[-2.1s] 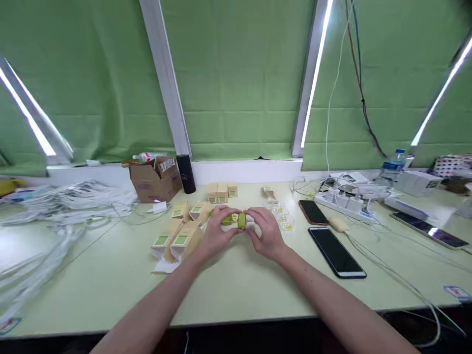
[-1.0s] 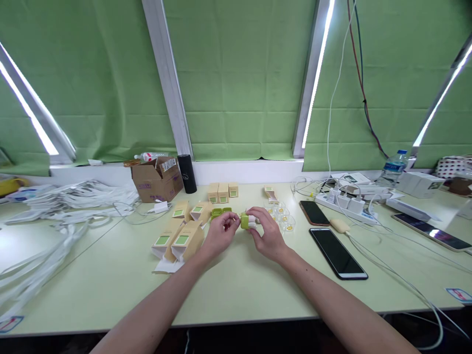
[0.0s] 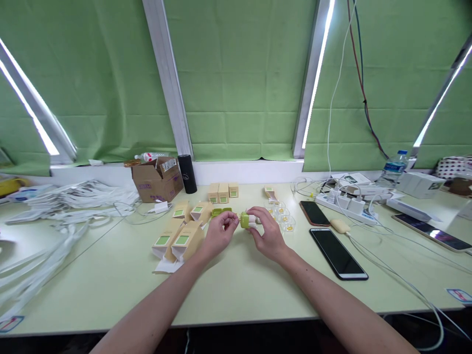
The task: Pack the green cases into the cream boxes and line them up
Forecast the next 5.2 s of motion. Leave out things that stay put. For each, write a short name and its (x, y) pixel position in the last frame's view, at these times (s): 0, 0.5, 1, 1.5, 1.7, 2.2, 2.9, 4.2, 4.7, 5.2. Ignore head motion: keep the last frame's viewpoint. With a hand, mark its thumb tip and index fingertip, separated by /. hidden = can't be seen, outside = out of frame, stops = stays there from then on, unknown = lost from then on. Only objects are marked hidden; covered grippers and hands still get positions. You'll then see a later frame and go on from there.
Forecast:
left hand: (239, 220)/(237, 224) (238, 218)/(235, 222) (232, 217)/(232, 213) (243, 226)/(244, 213) (242, 226)/(242, 212) (241, 226)/(243, 213) (241, 226)/(242, 213) (239, 219)/(237, 216) (234, 216)/(236, 231) (237, 227)/(240, 210)
right hand: (251, 227)/(247, 214) (252, 226)/(248, 214) (255, 224)/(250, 209) (250, 227)/(246, 211) (250, 227)/(247, 213) (251, 228)/(242, 220) (251, 227)/(243, 223) (253, 228)/(246, 213) (249, 230)/(243, 213) (249, 226)/(247, 211)

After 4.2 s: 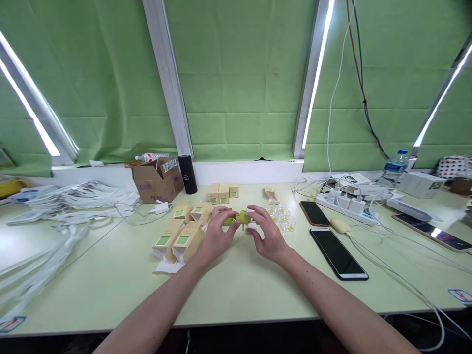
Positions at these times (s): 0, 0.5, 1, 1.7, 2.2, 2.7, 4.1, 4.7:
green plastic case: (243, 218) (243, 223) (244, 222) (247, 225) (233, 210) (233, 210) (235, 214) (240, 217)
small white insert: (251, 228) (251, 228) (251, 228) (251, 228) (251, 228) (250, 225) (252, 216) (250, 218)
left hand: (239, 220)/(238, 217) (235, 217)/(236, 231) (237, 227)/(240, 210) (247, 233)/(249, 217) (234, 216)/(231, 203) (235, 216)/(232, 203) (237, 212)/(237, 208) (241, 216)/(238, 212)
right hand: (253, 228)/(246, 214) (249, 230)/(243, 214) (249, 226)/(247, 211) (253, 222)/(251, 210) (255, 231)/(251, 221) (255, 230)/(250, 223) (253, 218)/(252, 209) (250, 217)/(247, 213)

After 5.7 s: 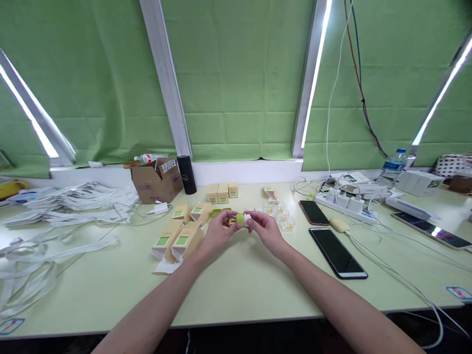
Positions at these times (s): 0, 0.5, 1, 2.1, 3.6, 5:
left hand: (244, 222)/(238, 217) (244, 222)/(238, 221) (246, 228)/(241, 213) (244, 223)/(248, 215) (248, 223)/(248, 216) (234, 220)/(237, 209)
right hand: (247, 218)/(244, 215) (246, 219)/(243, 216) (246, 219)/(247, 217) (247, 228)/(241, 218) (247, 228)/(240, 212) (249, 217)/(256, 208)

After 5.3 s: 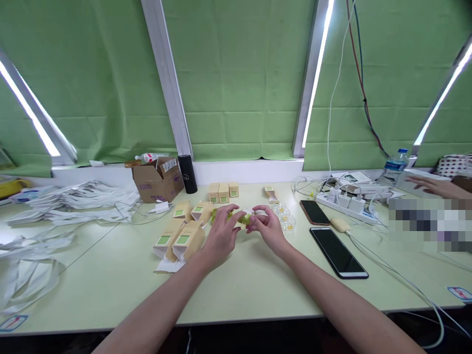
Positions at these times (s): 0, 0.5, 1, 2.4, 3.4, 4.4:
green plastic case: (244, 219) (242, 219) (232, 209) (231, 208) (229, 207) (235, 211)
clear plastic cover with yellow sticker: (288, 227) (288, 227) (284, 227) (253, 231) (250, 223) (245, 223)
left hand: (236, 225)/(245, 215) (241, 225)/(243, 212) (233, 209)/(233, 209) (232, 207)/(232, 212) (227, 206)/(229, 215) (233, 209)/(234, 217)
right hand: (250, 215)/(254, 212) (257, 209)/(254, 211) (280, 214)/(285, 215) (258, 240)/(255, 224) (249, 233)/(249, 216) (246, 223)/(245, 219)

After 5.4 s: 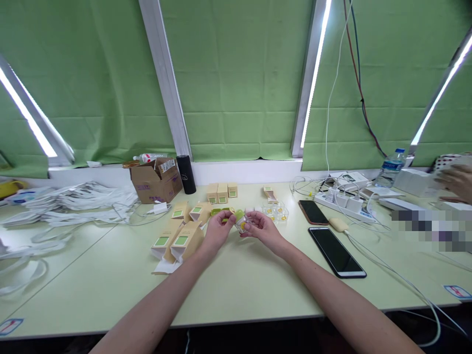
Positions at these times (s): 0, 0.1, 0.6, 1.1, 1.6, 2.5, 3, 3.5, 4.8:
left hand: (237, 214)/(235, 219) (238, 214)/(235, 219) (240, 215)/(237, 219) (235, 213)/(236, 211) (247, 227)/(239, 212) (242, 222)/(238, 210) stops
right hand: (245, 226)/(244, 219) (245, 226)/(245, 219) (245, 224)/(245, 219) (247, 221)/(247, 216) (248, 220)/(251, 214) (247, 224)/(246, 208) (244, 225)/(244, 206) (256, 213)/(252, 206) (247, 224)/(252, 207)

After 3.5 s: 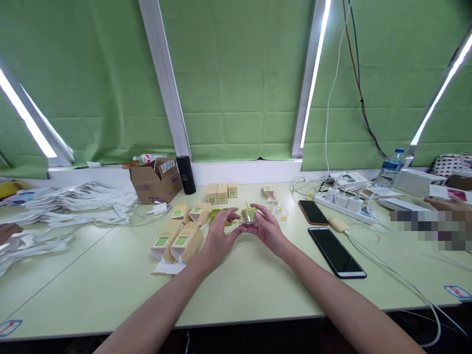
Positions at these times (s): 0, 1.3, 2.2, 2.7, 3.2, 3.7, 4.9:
green plastic case: (248, 215) (245, 216) (241, 228) (243, 233) stops
clear plastic cover with yellow sticker: (248, 218) (245, 219) (242, 233) (243, 238) stops
cream box with green label: (269, 194) (269, 194) (269, 194) (269, 194) (268, 192) (264, 177) (233, 203)
left hand: (243, 225)/(237, 210) (242, 222)/(239, 212) (243, 237)/(240, 214) (244, 245)/(244, 223) (246, 238)/(245, 221) (234, 218)/(235, 213) (234, 215)/(230, 205)
right hand: (256, 214)/(252, 207) (247, 224)/(251, 208) (268, 213)/(263, 204) (278, 200)/(275, 195) (268, 195)/(267, 197) (269, 187)/(272, 182) (249, 218)/(249, 202)

